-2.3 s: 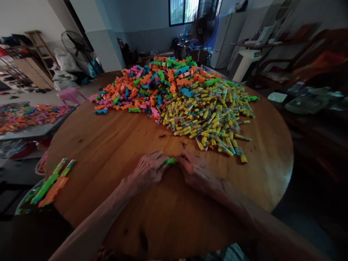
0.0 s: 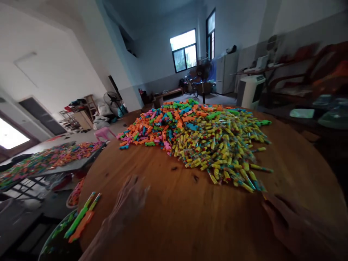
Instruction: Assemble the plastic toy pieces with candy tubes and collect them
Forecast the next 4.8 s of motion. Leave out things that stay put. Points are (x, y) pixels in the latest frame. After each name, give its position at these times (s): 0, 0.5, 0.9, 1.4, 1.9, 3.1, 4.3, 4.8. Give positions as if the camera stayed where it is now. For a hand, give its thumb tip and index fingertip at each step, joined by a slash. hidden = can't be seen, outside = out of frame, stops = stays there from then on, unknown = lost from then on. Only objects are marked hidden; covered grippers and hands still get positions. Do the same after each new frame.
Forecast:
pink toy car: hidden hidden hidden hidden (158, 188) (181, 212) (185, 210) (153, 207)
yellow candy tube: hidden hidden hidden (262, 191) (236, 210) hidden hidden (167, 197)
left hand: (146, 185)/(146, 180) (170, 137)/(166, 135) (170, 143)/(167, 143) (170, 161)/(167, 161) (152, 184)/(155, 178) (179, 216)/(181, 217) (182, 215)/(183, 216) (152, 212)/(149, 218)

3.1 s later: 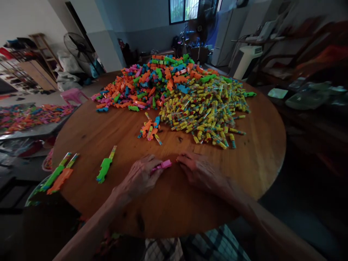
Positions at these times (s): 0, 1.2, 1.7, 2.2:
pink toy car: (163, 165) (167, 162) (136, 163) (107, 166)
yellow candy tube: hidden hidden (150, 154) (116, 157)
left hand: (161, 168)/(162, 169) (163, 167)/(164, 168) (135, 166)/(132, 171) (118, 161)/(114, 159)
right hand: (185, 165)/(177, 164) (178, 165)/(174, 167) (186, 158)/(182, 152) (161, 149)/(160, 147)

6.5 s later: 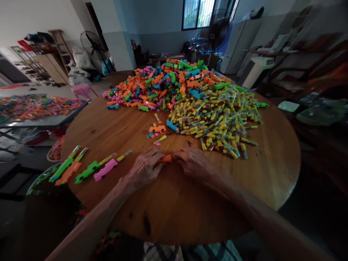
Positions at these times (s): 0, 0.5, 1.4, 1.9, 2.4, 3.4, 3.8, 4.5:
orange toy car: (166, 159) (166, 157) (167, 158) (128, 165) (113, 179) stops
yellow candy tube: (175, 157) hidden hidden (142, 156) (123, 164) stops
blue toy car: (172, 127) (172, 127) (172, 127) (172, 127) (175, 131) (151, 155) stops
yellow candy tube: (160, 139) (160, 139) (160, 139) (160, 139) (160, 139) (161, 140) (160, 151) (159, 154)
left hand: (164, 161)/(166, 159) (165, 161)/(167, 160) (165, 162)/(163, 163) (129, 169)/(132, 162) (159, 151)/(158, 154) (150, 156)/(151, 159) (151, 156)/(153, 159) (148, 159)/(151, 158)
right hand: (180, 161)/(176, 158) (183, 163)/(176, 161) (177, 163)/(173, 163) (176, 141)/(175, 137) (179, 140)/(176, 137) (164, 143)/(165, 144) (165, 153)/(163, 154) (167, 159)/(162, 158)

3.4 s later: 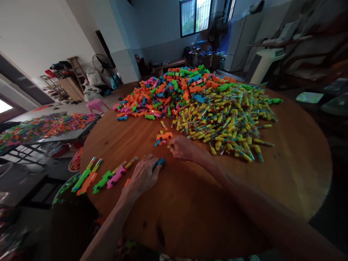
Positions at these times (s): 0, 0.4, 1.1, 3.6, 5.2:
blue toy car: (160, 162) (161, 161) (161, 162) (125, 187) (125, 187)
yellow candy tube: (169, 146) (169, 158) (166, 160) (130, 171) (130, 171)
orange toy car: (164, 136) (164, 136) (164, 136) (145, 147) (150, 154)
left hand: (159, 164)/(161, 167) (160, 164)/(162, 166) (157, 167)/(160, 165) (146, 149)/(145, 146) (148, 156)/(152, 155)
right hand: (172, 150)/(173, 150) (173, 160)/(172, 161) (176, 166)/(171, 165) (154, 133)/(158, 132) unknown

